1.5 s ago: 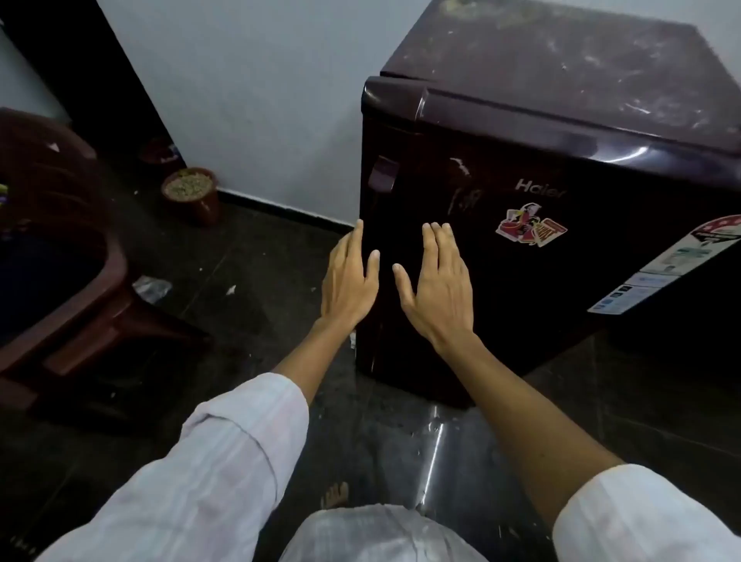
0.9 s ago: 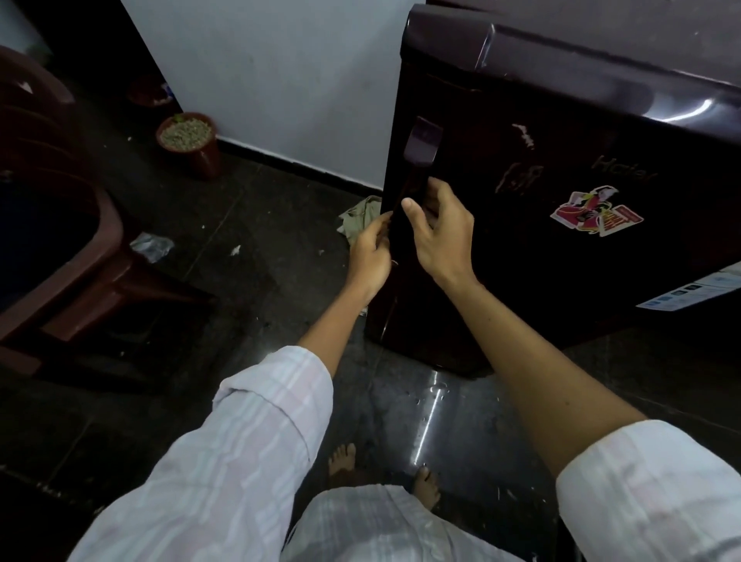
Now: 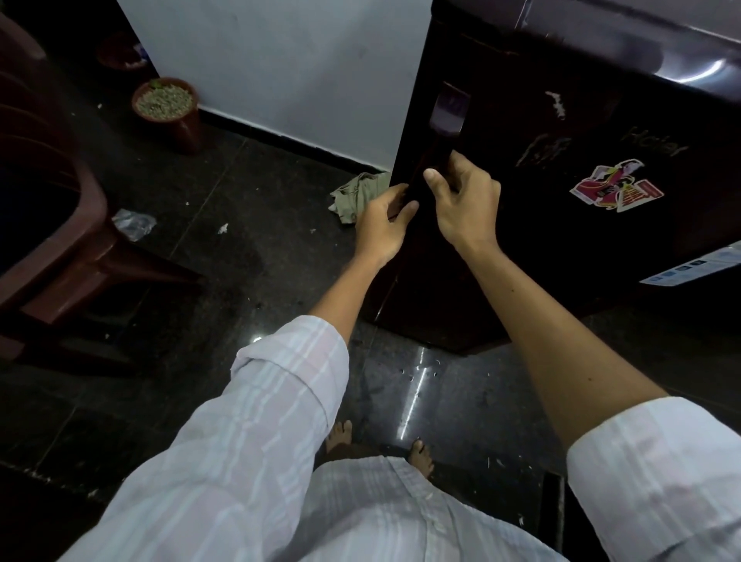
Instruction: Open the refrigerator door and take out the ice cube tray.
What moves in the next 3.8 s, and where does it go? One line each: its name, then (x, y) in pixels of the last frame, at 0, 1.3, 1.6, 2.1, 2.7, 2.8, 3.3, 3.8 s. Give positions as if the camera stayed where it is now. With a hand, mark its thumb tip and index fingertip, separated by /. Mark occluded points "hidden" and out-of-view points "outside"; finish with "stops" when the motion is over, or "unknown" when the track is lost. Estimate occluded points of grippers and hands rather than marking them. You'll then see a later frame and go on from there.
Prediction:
maroon refrigerator door: (556, 174) (595, 326) (639, 394) outside outside outside outside outside
left hand: (415, 206)/(407, 188) (496, 470)/(482, 437) outside/(547, 517) outside outside outside outside (611, 556)/(614, 503)
right hand: (428, 169)/(437, 154) (544, 474)/(544, 442) outside outside outside outside outside outside/(650, 532)

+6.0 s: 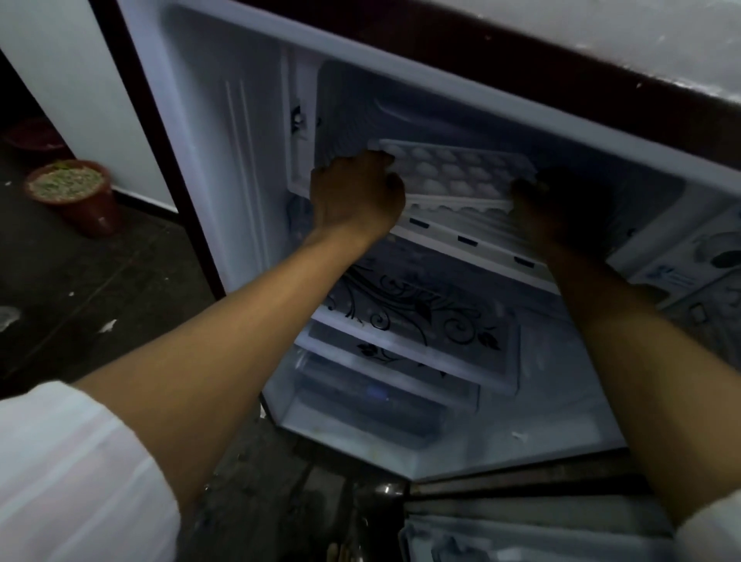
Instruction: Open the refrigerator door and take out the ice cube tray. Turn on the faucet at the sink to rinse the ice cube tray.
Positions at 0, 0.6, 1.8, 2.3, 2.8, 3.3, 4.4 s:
white ice cube tray: (455, 176) (395, 276) outside hidden hidden hidden hidden
left hand: (387, 167)/(389, 150) (265, 296)/(262, 240) unknown
right hand: (510, 170)/(524, 179) (485, 287)/(502, 272) outside unknown

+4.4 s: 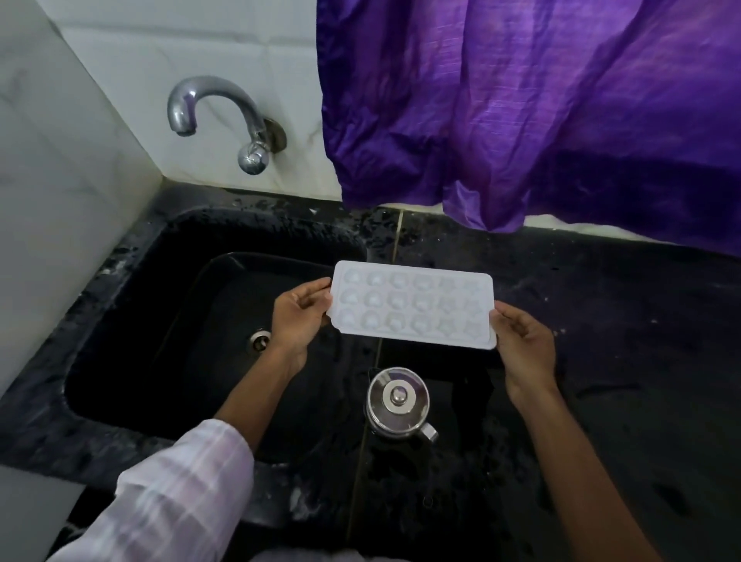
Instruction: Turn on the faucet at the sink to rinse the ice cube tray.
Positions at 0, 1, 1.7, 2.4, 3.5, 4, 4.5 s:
white ice cube tray: (412, 305) (243, 271) (222, 261) (203, 258) (195, 256) (193, 254) (192, 249)
chrome faucet knob: (252, 159) (252, 159) (248, 161) (237, 157) (252, 161) stops
left hand: (329, 296)/(329, 284) (174, 260)/(181, 257) (154, 251)/(162, 248) (135, 251)/(142, 249) (122, 254)/(128, 251) stops
right hand: (491, 315)/(491, 305) (257, 185)/(268, 200) (238, 149)/(263, 162) (249, 194)/(253, 214) (250, 151)/(257, 158) stops

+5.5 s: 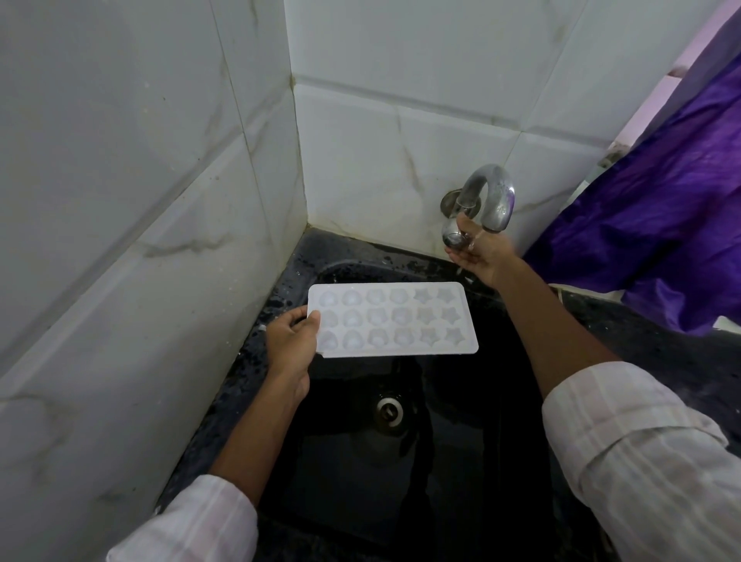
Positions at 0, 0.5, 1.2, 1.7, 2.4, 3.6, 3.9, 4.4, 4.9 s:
white ice cube tray: (391, 319) (389, 317) (394, 316) (399, 313) (403, 318) (392, 314) (389, 314) (393, 316) (407, 322)
left hand: (315, 313)/(320, 309) (313, 314)/(315, 310) (330, 327)/(325, 325) (343, 336)/(338, 331) (359, 350)/(350, 345) (342, 340)/(339, 334) (340, 341)/(335, 334) (343, 342)/(337, 334) (357, 344)/(352, 336)
right hand: (452, 216)/(455, 235) (469, 237)/(451, 262) (449, 296)/(451, 289) (452, 286)/(452, 283) (447, 285)/(449, 280) (456, 305)/(441, 285) (452, 307)/(440, 285) (457, 308)/(447, 285) (463, 306)/(455, 295)

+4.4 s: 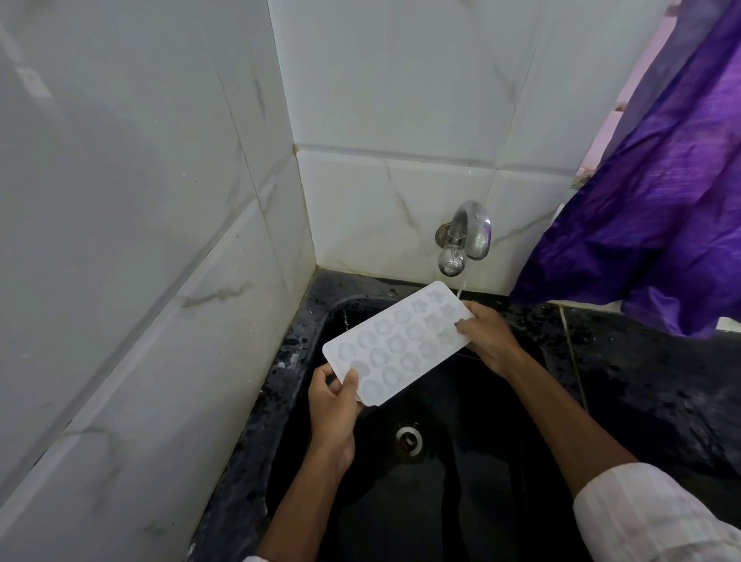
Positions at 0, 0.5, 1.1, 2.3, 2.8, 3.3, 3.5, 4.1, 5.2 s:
white ice cube tray: (399, 343) (413, 347) (421, 343) (427, 354) (426, 351) (421, 349) (408, 341) stops
left hand: (354, 370)/(349, 363) (368, 371)/(363, 364) (386, 369)/(380, 363) (380, 375)/(378, 369) (371, 369)/(369, 361) (369, 366)/(366, 359) (358, 363)/(356, 357) stops
right hand: (458, 330)/(448, 310) (464, 327)/(456, 318) (447, 319)/(471, 309) (446, 310)/(469, 310) (439, 318)/(451, 322) (438, 312)/(449, 310) (456, 334)/(459, 319) (444, 377)/(448, 338) (447, 376)/(447, 330)

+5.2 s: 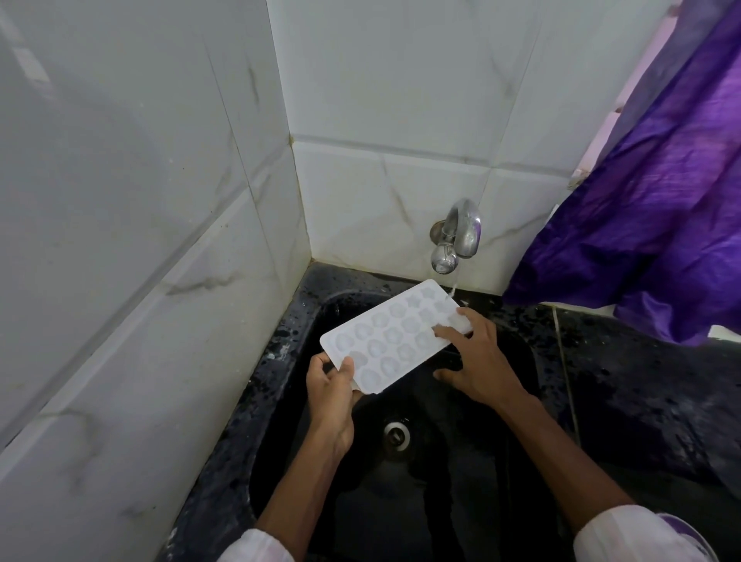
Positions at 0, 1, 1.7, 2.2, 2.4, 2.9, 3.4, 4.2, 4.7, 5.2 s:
white ice cube tray: (396, 337) (373, 358) (350, 349) (387, 369) (397, 352) (378, 334) (391, 352) (391, 357) (392, 355) (396, 352)
left hand: (349, 359)/(346, 353) (343, 367)/(335, 372) (343, 399)/(338, 391) (336, 405)/(339, 393) (313, 328)/(322, 331) (320, 335)/(331, 335) (336, 352)/(349, 351) (334, 353)/(347, 351) (336, 354)/(348, 352) (346, 362)/(357, 352)
right hand: (434, 373)/(436, 328) (432, 406)/(440, 383) (411, 386)/(408, 396) (433, 372)/(422, 359) (442, 342)/(429, 331) (441, 320)/(448, 301) (446, 329)/(437, 316) (447, 332)/(441, 318) (445, 330)/(438, 317) (451, 323)/(447, 309)

